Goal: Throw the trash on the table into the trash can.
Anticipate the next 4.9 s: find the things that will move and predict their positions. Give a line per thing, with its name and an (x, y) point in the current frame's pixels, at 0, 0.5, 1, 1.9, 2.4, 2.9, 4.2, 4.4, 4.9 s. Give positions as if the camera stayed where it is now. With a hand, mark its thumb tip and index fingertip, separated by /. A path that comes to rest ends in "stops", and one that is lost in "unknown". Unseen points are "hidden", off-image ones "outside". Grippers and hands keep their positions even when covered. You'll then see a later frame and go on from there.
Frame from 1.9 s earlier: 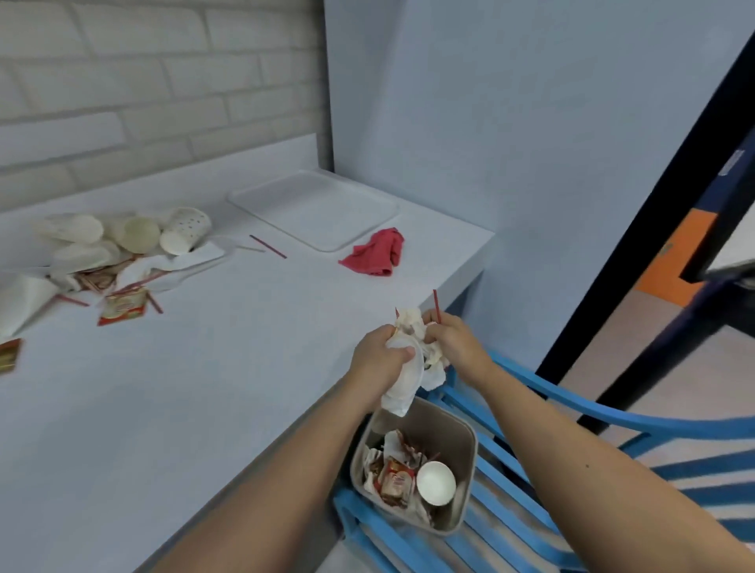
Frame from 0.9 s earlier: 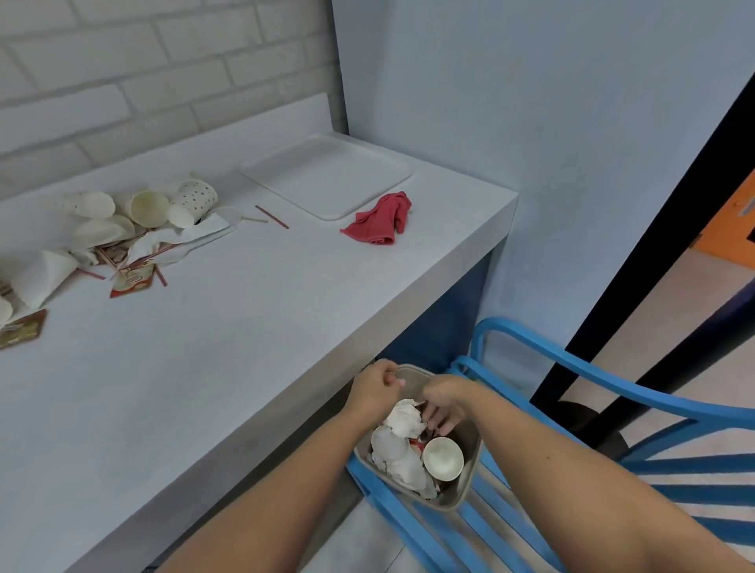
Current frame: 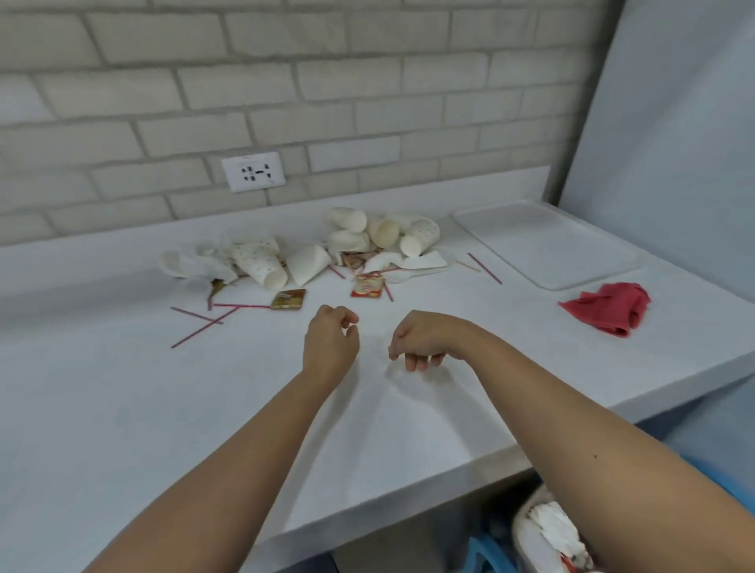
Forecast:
pair of red stirrers: (204, 324) (204, 324) (211, 326) (202, 298) (220, 291) (237, 301) (597, 484) (562, 505) (569, 563)
red plastic stirrer: (242, 306) (242, 306) (231, 306) (245, 316) (273, 303) (300, 290) (657, 482) (629, 499) outside
gold sachet: (288, 300) (288, 300) (288, 300) (288, 300) (284, 299) (289, 313) (648, 531) outside outside
left hand: (348, 323)/(354, 317) (202, 324)/(211, 313) (204, 331)/(195, 336) (193, 309)/(187, 313) (209, 304)/(209, 307) (229, 309)/(229, 322) (609, 498)/(603, 505) (579, 518)/(585, 530) (604, 507)/(604, 520)
right hand: (395, 351)/(395, 360) (278, 314)/(281, 318) (259, 309)/(254, 312) (258, 323)/(256, 315) (282, 294)/(304, 278) (297, 309)/(296, 303) (638, 506)/(646, 510) (632, 522)/(634, 525) (634, 534)/(621, 537)

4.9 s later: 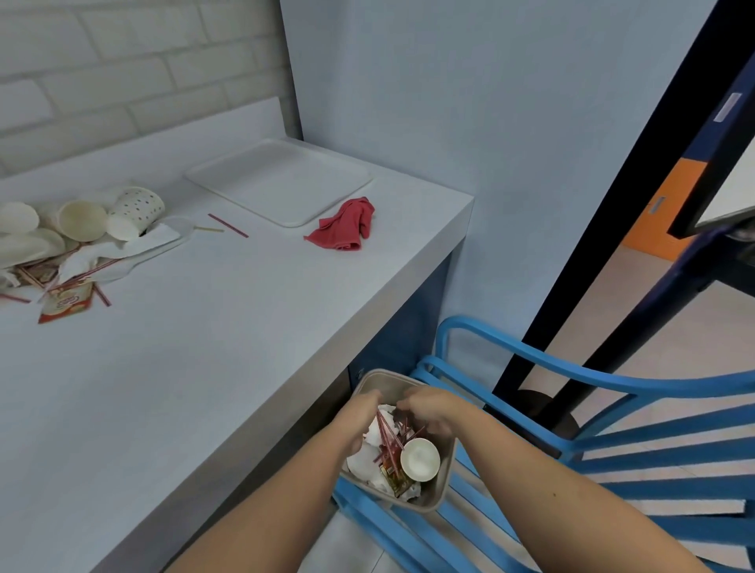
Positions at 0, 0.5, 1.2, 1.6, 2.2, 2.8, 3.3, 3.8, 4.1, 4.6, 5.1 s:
polka-dot paper cup: outside outside outside outside outside outside (59, 297) (203, 288) (335, 310) (421, 353) (426, 367)
polka-dot paper cup: outside outside outside outside outside outside outside (39, 221) (251, 246) (395, 289) (427, 335)
left hand: (379, 400)/(385, 408) (327, 339)/(336, 335) outside outside outside outside outside (44, 204)/outside (268, 225)/(220, 208) (415, 271)/(380, 263) (442, 341)/(420, 327)
right hand: (402, 407)/(398, 414) (339, 341)/(338, 354) (17, 344)/(13, 352) outside outside outside (8, 305)/(57, 275) (185, 300)/(196, 271) (331, 318)/(335, 293) (419, 373)/(417, 333) (417, 382)/(415, 345)

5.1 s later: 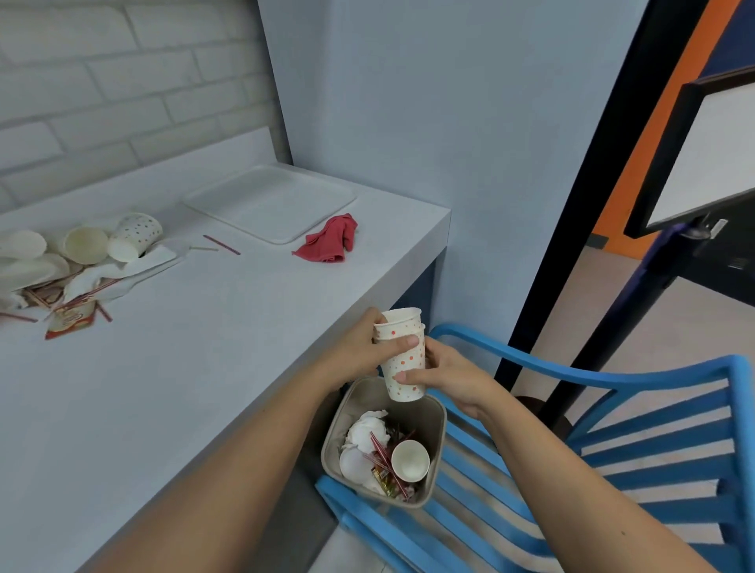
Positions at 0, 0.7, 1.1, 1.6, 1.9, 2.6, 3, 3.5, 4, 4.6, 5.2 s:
polka-dot paper cup: (403, 364) (403, 432) (406, 464) stops
polka-dot paper cup: (401, 333) (402, 427) (406, 463) stops
left hand: (413, 337)/(395, 327) (384, 438)/(388, 387) (364, 424)/(362, 383) (361, 404)/(358, 368) (353, 376)/(355, 351) (68, 333)/(73, 324) outside outside outside outside outside
right hand: (394, 378)/(393, 344) (423, 408)/(411, 409) (408, 432)/(403, 428) (409, 447)/(408, 437) (387, 418)/(392, 416) (124, 354)/(143, 346) outside outside outside outside outside

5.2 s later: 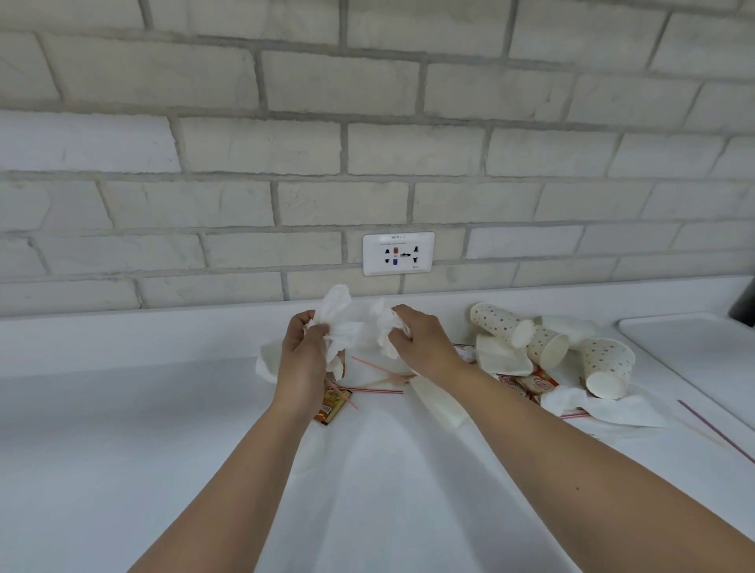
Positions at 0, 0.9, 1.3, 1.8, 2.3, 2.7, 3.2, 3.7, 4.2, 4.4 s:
crumpled white tissue: (335, 319) (745, 514) outside outside outside stops
small crumpled white tissue: (387, 325) outside outside outside outside stops
left hand: (320, 330)/(331, 324) outside outside outside outside outside outside (468, 490)/(476, 489) (317, 420)/(340, 423) (329, 388)/(338, 393)
right hand: (394, 325)/(386, 308) outside outside outside outside outside outside (540, 509)/(529, 517) (426, 446)/(416, 446) (418, 412)/(409, 413)

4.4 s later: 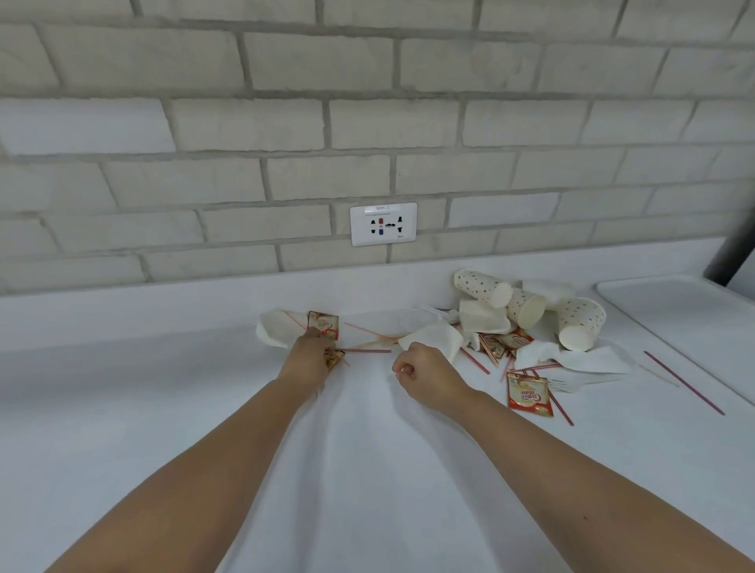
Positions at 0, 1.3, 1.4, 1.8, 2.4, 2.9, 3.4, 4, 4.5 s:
red plastic stirrer: (365, 351) (279, 262) (262, 268) (289, 354) (355, 327) (729, 401) outside outside outside
wooden stir sticks: (373, 338) (329, 286) (330, 270) (383, 260) (465, 316) outside outside outside outside
clear round plastic lid: (291, 398) (291, 398) (291, 398) (295, 394) (356, 368) (739, 471) outside outside outside
left hand: (323, 348)/(331, 352) (255, 286)/(267, 283) (256, 296)/(258, 299) (313, 401)/(276, 378) (347, 347)/(348, 362) (722, 431)/(710, 462) outside outside outside
right hand: (403, 365)/(395, 367) (356, 303)/(338, 292) (351, 288)/(338, 279) (386, 251)/(371, 248) (468, 303)/(450, 295) outside outside outside outside

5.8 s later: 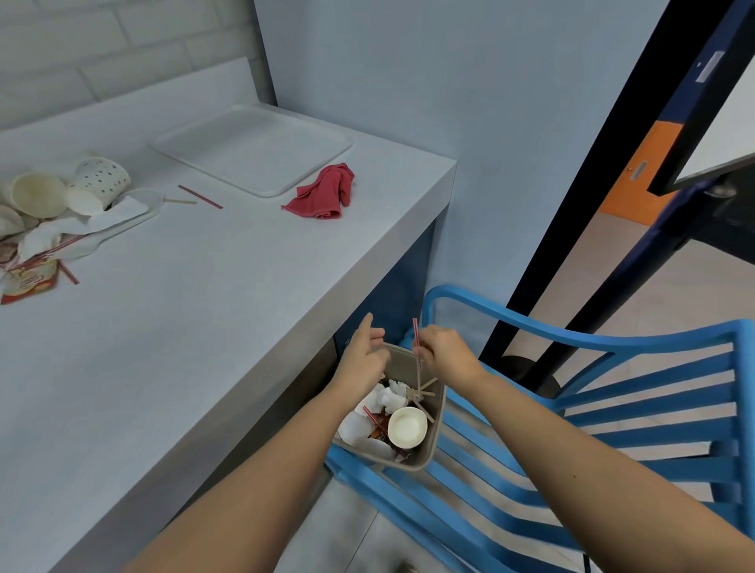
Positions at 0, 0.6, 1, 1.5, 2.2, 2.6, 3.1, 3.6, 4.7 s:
left hand: (386, 353)/(372, 311) (354, 322)/(358, 292) (193, 272)/(207, 258) outside outside outside outside outside outside
right hand: (416, 343)/(418, 349) (405, 356)/(399, 354) (239, 323)/(262, 330) outside outside outside outside outside outside

